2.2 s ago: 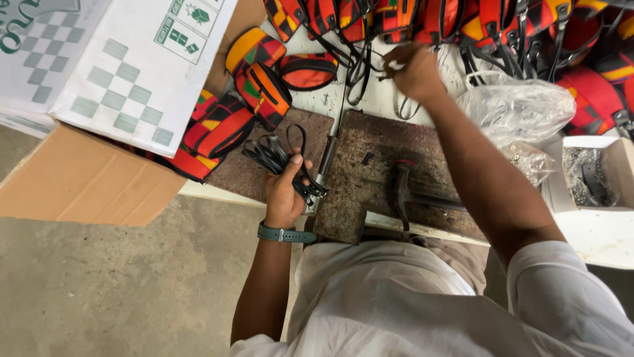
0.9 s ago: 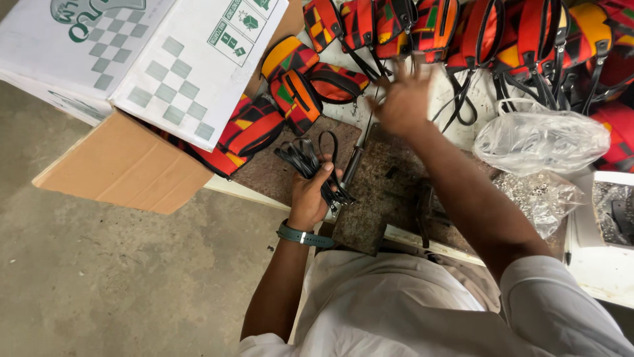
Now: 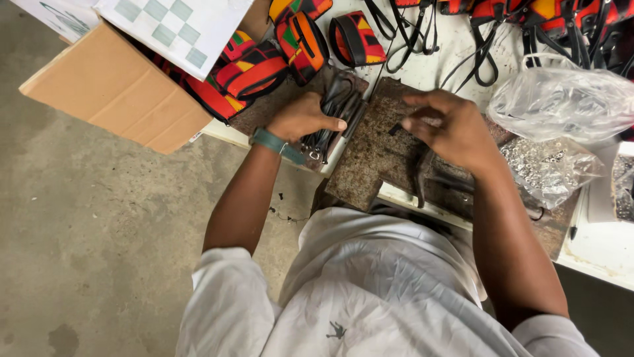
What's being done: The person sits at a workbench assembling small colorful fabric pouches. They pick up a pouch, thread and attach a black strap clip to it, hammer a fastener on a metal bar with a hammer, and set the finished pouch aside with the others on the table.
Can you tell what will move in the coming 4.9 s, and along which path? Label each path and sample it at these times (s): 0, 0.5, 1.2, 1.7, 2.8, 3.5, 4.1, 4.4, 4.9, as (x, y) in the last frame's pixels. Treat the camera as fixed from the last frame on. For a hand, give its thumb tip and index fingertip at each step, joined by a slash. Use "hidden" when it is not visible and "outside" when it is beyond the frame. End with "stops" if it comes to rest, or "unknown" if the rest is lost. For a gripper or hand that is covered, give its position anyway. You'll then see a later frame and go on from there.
bunch of black wrist straps: (332, 114) (342, 126) stops
red patchwork pouch with black band: (356, 40) (356, 40) (382, 22) (498, 229) (471, 196) (446, 186) (432, 179) (423, 170) (417, 163)
patchwork pouch with orange zipper panel: (301, 46) (307, 42) (314, 49) stops
left hand: (341, 126)/(331, 120) (336, 83)/(321, 60) (384, 17)/outside (471, 195)/(486, 184) (491, 205)/(497, 176) (454, 191)/(462, 167) (444, 183)/(446, 153) (430, 165)/(427, 140) (423, 157)/(419, 138)
right hand: (406, 125)/(408, 102) (470, 173)/(473, 156) (496, 191)/(502, 180) (566, 221)/(521, 208) (483, 209)/(471, 190) (572, 178)/(570, 168) (543, 167)/(546, 168) (550, 178)/(554, 170) (568, 177)/(570, 165)

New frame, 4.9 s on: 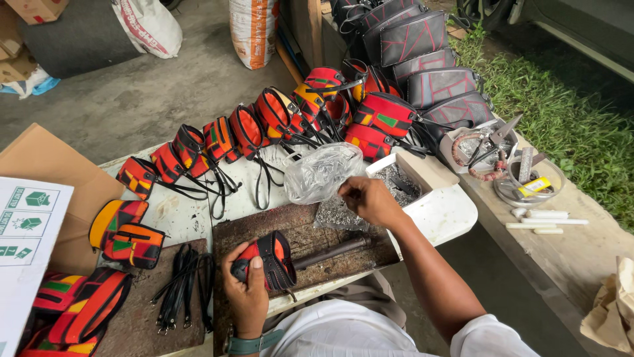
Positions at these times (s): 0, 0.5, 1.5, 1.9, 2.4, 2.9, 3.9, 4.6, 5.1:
red patchwork pouch with black band: (265, 263) (264, 243) (268, 262) (270, 262) (276, 262) (265, 270) (260, 265) (294, 240) (283, 236)
left hand: (257, 259)/(248, 247) (255, 238)/(244, 229) (278, 262)/(256, 242) (274, 263)/(256, 247) (287, 265)/(265, 255) (276, 271)/(256, 261) (255, 261)/(240, 254) (296, 237)/(283, 224) (282, 233)/(267, 223)
right hand: (349, 202)/(344, 195) (297, 240)/(296, 235) (287, 264)/(294, 248) (303, 255)/(302, 244) (338, 201)/(340, 198) (344, 204)/(343, 203) (302, 241)/(299, 237) (306, 230)/(323, 215) (339, 189)/(346, 160)

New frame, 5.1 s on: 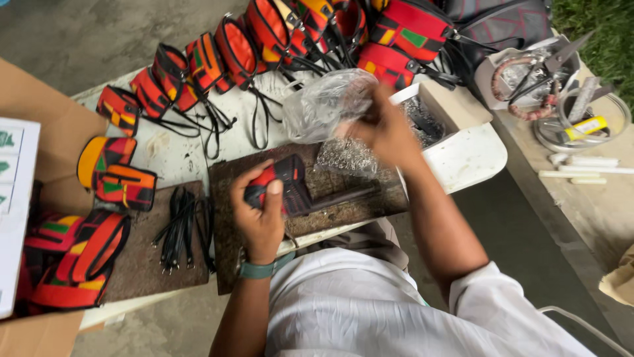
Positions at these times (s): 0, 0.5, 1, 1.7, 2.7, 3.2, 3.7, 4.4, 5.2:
red patchwork pouch with black band: (278, 186) (278, 176) (277, 183) (280, 185) (307, 162) (315, 152) (313, 154) (313, 154) (319, 150)
patchwork pouch with yellow band: (104, 159) (104, 159) (104, 159) (104, 159) (104, 159) (104, 159) (112, 158) (125, 157) (125, 163)
white cardboard box with green print: (20, 203) (20, 203) (20, 203) (20, 203) outside outside outside outside outside
clear plastic bag of black tabs: (327, 105) (327, 105) (315, 110) (328, 98) stops
larger red patchwork pouch with strap: (413, 28) (419, 5) (419, 33) stops
left hand: (278, 183)/(260, 171) (267, 173)/(249, 163) (267, 178)/(250, 169) (287, 185)/(264, 173) (23, 246)/outside outside unknown
right hand: (346, 130)/(356, 92) (386, 53)/(384, 48) (358, 77)/(352, 72) (316, 170)/(310, 176) (324, 147)/(327, 159) (332, 143)/(341, 155) (332, 144)/(335, 155) (328, 144)/(331, 154) (338, 141)/(342, 151)

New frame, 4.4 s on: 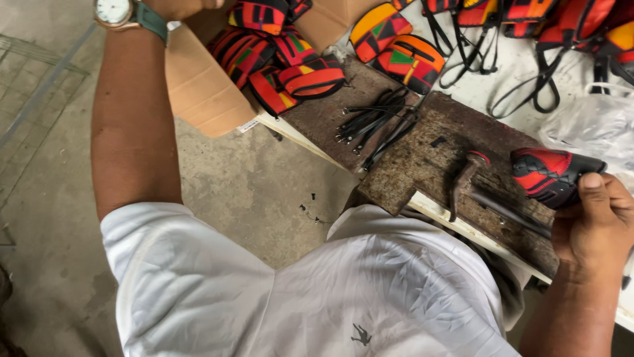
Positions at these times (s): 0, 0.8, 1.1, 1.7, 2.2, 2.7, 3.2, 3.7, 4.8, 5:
red patchwork pouch with black band: (555, 177) (555, 178) (553, 178) (555, 187) (551, 183) (520, 181) (525, 236) (479, 138) (485, 135) (485, 135)
white cardboard box with green print: (203, 55) (192, 62) (412, 15) stops
black wrist strap with metal ring: hidden hidden hidden hidden hidden hidden hidden (413, 161) (411, 145) (427, 158)
left hand: (194, 26)/(178, 8) (197, 29)/(173, 19) (282, 19)/(258, 3) (383, 108)/(365, 115) (379, 92)/(369, 86) (505, 184)/(509, 141) (481, 211)/(487, 204) (493, 119)/(495, 113) (396, 163)/(407, 167) (423, 147)/(435, 138)
right hand: (589, 184)/(577, 195) (592, 189)/(583, 201) (586, 184)/(576, 198) (588, 193)/(578, 209) (582, 185)/(570, 208) (531, 184)/(514, 195) (527, 183)/(522, 181) (506, 207)/(509, 199) (495, 215)/(497, 207) (492, 216)/(493, 208)

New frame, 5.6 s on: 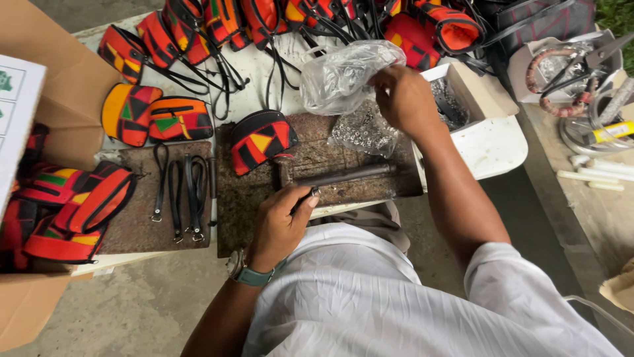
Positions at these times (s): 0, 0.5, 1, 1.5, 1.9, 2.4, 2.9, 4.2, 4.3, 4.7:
clear plastic bag of black tabs: (350, 77) (348, 68) (336, 74) (341, 70) stops
black wrist strap with metal ring: (305, 196) (296, 192) (289, 188) (281, 184) (266, 214) (260, 208) (265, 205) (288, 168) (288, 169) (281, 189)
small black leather tab: hidden hidden hidden hidden hidden (352, 61) (342, 59) (294, 137) (295, 144) (295, 138)
left hand: (315, 195)/(312, 186) (325, 77)/(319, 53) (288, 31)/(289, 33) (285, 169)/(274, 140) (264, 190)/(253, 171) (260, 185)/(250, 165) (264, 185)/(258, 168) (298, 156)/(287, 139) (296, 158)/(286, 144) (285, 163)/(282, 146)
right hand: (375, 90)/(371, 84) (339, 91)/(336, 25) (360, 81)/(354, 47) (334, 99)/(319, 88) (347, 80)/(338, 64) (348, 53)/(345, 51) (349, 54)/(348, 42) (300, 139)/(298, 126) (297, 145)/(294, 132) (302, 143)/(299, 123)

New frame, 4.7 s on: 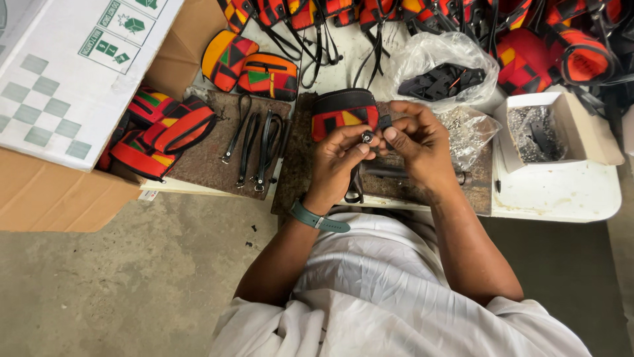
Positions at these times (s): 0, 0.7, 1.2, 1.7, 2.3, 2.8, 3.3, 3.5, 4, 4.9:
black wrist strap with metal ring: (359, 169) (359, 170) (371, 174) (373, 178) (377, 195) (375, 179) (390, 160) (390, 176) (376, 173) (389, 157)
small black leather tab: (384, 124) (373, 147) (386, 150) (390, 163) (388, 192) (394, 174) (401, 156) (400, 173) (389, 170) (405, 154)
left hand: (366, 145)/(367, 129) (360, 140)/(359, 141) (364, 156)/(370, 147) (377, 174)/(382, 157) (379, 202)/(380, 184) (378, 180)/(372, 167) (389, 168)/(395, 147) (391, 185)/(394, 166) (382, 179)/(378, 166) (389, 166)/(390, 145)
right hand: (390, 131)/(393, 110) (381, 154)/(384, 143) (386, 166)/(390, 153) (398, 174)/(400, 170) (395, 202)/(404, 196) (386, 181)/(400, 180) (405, 166)/(414, 159) (405, 180)/(418, 177) (390, 168)/(399, 170) (404, 163)/(413, 156)

